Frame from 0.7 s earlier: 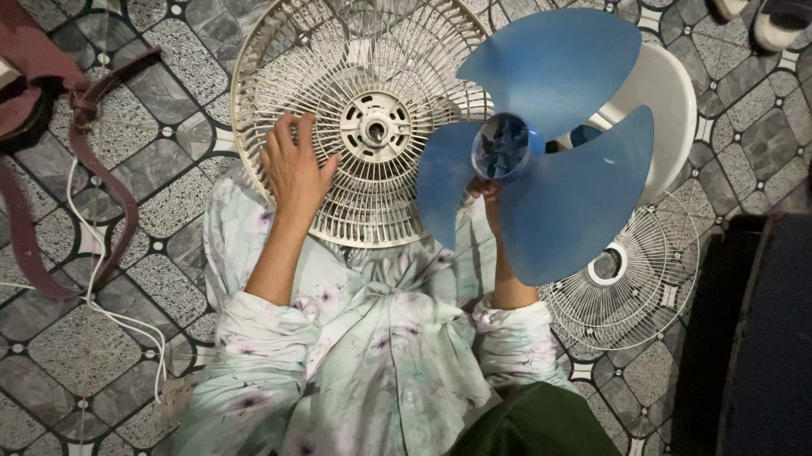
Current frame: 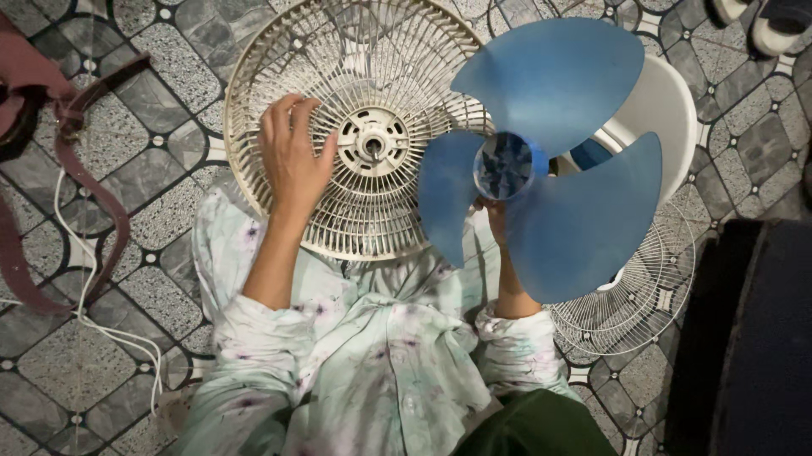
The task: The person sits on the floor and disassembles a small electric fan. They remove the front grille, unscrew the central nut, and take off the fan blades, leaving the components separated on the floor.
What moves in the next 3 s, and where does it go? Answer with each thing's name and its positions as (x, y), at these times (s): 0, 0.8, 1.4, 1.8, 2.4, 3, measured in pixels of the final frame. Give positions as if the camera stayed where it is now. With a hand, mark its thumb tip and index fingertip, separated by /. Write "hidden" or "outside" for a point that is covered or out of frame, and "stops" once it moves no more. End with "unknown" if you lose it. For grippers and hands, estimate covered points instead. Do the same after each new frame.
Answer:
blue three-blade fan propeller: (507, 167) (506, 183) (505, 190) (506, 191) (502, 185) (481, 161)
left hand: (337, 136)/(315, 105) (367, 176)/(369, 139) (378, 177)/(368, 142) (375, 180)/(370, 143) (377, 179)/(364, 139) (341, 153)/(328, 123)
right hand: (529, 190)/(514, 173) (533, 191)/(519, 174) (541, 209)/(529, 193) (540, 209)/(528, 193) (534, 200)/(519, 183) (502, 199)/(481, 181)

